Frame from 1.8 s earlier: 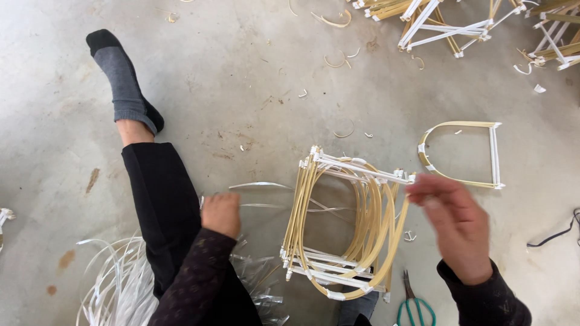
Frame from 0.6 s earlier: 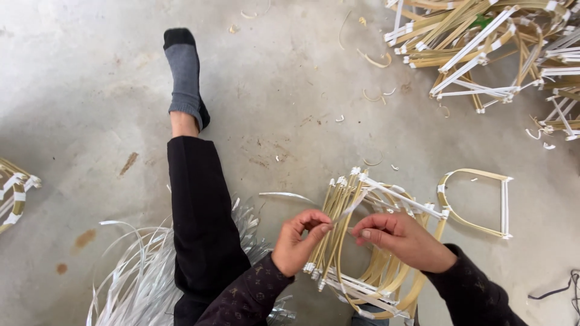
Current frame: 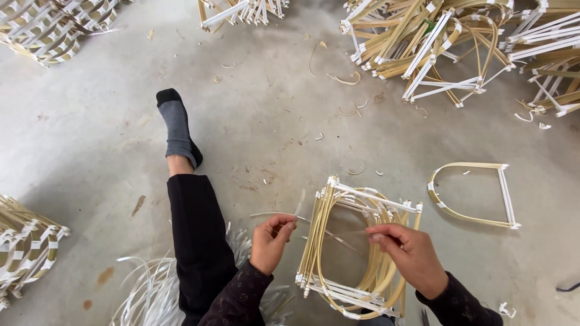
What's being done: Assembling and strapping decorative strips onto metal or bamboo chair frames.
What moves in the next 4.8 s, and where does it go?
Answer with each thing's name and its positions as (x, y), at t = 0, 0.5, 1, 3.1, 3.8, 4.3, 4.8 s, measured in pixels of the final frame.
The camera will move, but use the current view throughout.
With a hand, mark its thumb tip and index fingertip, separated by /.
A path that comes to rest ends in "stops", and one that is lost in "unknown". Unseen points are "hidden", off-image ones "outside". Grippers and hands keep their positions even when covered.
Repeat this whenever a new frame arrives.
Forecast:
stack of U-shaped bamboo frames: (358, 249) (358, 250) (353, 246) hidden hidden (343, 220) (350, 238)
white plastic strap: (335, 237) (328, 231) (328, 234) hidden hidden hidden (317, 217)
left hand: (293, 225)/(296, 220) (326, 233)/(330, 230) (329, 226)/(333, 223) unknown
right hand: (377, 237)/(369, 230) (338, 230)/(329, 220) (335, 236)/(327, 220) unknown

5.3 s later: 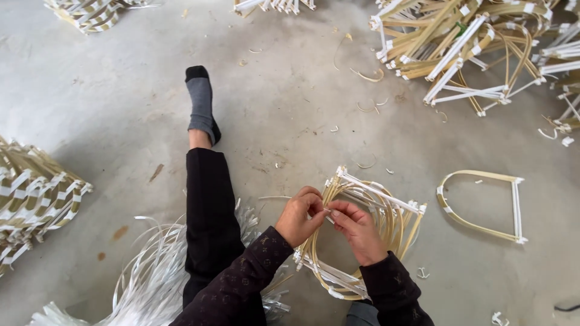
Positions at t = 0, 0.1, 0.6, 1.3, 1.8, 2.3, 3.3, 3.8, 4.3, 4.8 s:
stack of U-shaped bamboo frames: (362, 235) (363, 237) (368, 224) (333, 228) (333, 228) (333, 228) (339, 229) (332, 227) (333, 232) (340, 235)
white plastic strap: (327, 214) (326, 216) (341, 196) (332, 198) stops
white plastic strap: (275, 197) (275, 197) (275, 197) (377, 256) (431, 281) (350, 244) (378, 264) (372, 257) (381, 243) (376, 253)
left hand: (324, 214)/(318, 212) (322, 216)/(315, 213) (351, 232)/(356, 219) (344, 231)/(345, 228) (356, 237)/(348, 230) (379, 244)/(372, 245) (413, 260)/(413, 265) (404, 270)/(413, 266) (395, 256)/(396, 260) (394, 225)/(385, 248)
right hand: (336, 213)/(331, 207) (336, 214)/(336, 206) (365, 199)/(366, 192) (421, 248)/(423, 251) (483, 277)/(477, 270) (417, 258)/(417, 251) (414, 278)/(408, 249) (395, 258)/(398, 259) (402, 237)/(395, 236) (418, 229)/(419, 240)

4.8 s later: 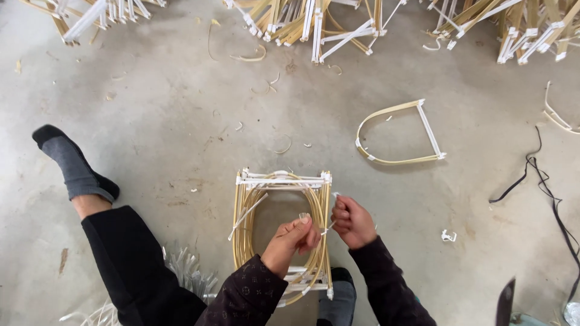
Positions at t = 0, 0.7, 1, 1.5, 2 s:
white plastic strap: (326, 228) (354, 228) (355, 215) (342, 227) (329, 223)
left hand: (306, 215)/(306, 243) (345, 232)/(341, 240) (348, 235)/(348, 227) (329, 232)/(326, 229) (324, 227)/(323, 227)
right hand: (341, 196)/(345, 207) (353, 232)/(345, 224) (330, 235)/(328, 231) (340, 232)/(338, 226) (333, 231)/(328, 228)

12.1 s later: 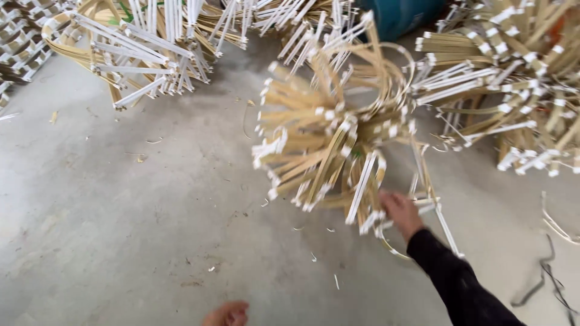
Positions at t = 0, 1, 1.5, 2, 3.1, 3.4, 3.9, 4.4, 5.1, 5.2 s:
large bundle of bamboo frames: (340, 131) (334, 212) (328, 213) (342, 224) (344, 221) (339, 223) (338, 208) (343, 208) (344, 220) (340, 220)
green ribbon: hidden (354, 263) (354, 263) (354, 263) (368, 273) (365, 269) (367, 238) (372, 242) (361, 276) (360, 273)
right hand: (381, 195)/(381, 204) (385, 285)/(379, 272) (315, 277)/(311, 258) (362, 311)/(366, 304) (377, 289)/(379, 303) (368, 289)/(370, 280) (323, 243)/(323, 236) (331, 244)/(335, 231) (366, 289)/(362, 293) (378, 286)/(372, 286)

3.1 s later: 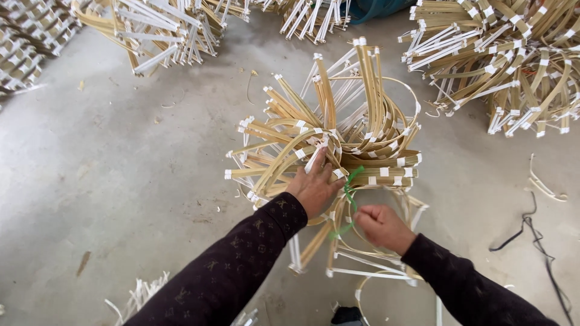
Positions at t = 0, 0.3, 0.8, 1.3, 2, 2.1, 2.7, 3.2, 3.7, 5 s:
large bundle of bamboo frames: (331, 154) (326, 157) (329, 153) (334, 155) (331, 156) (328, 156) (336, 156) (337, 160) (338, 157) (342, 157)
green ribbon: (350, 197) (347, 194) (354, 181) (360, 189) (348, 214) (348, 211) (349, 192) (325, 273) (307, 273) (317, 260)
left hand: (331, 192)/(343, 179) (329, 195)/(341, 181) (333, 197)/(344, 181) (336, 196)/(345, 185) (336, 193)/(348, 187) (335, 195)/(347, 187) (332, 201)/(347, 185) (332, 197)/(348, 183) (327, 198)/(348, 189) (324, 220)/(344, 191)
right hand: (357, 213)/(359, 225) (349, 212)/(352, 207) (317, 187)/(317, 184) (324, 192)/(328, 182) (352, 226)/(349, 230) (363, 223)/(358, 224) (352, 211)/(361, 201) (334, 303)/(352, 308) (343, 248)/(342, 242) (348, 225)/(352, 221)

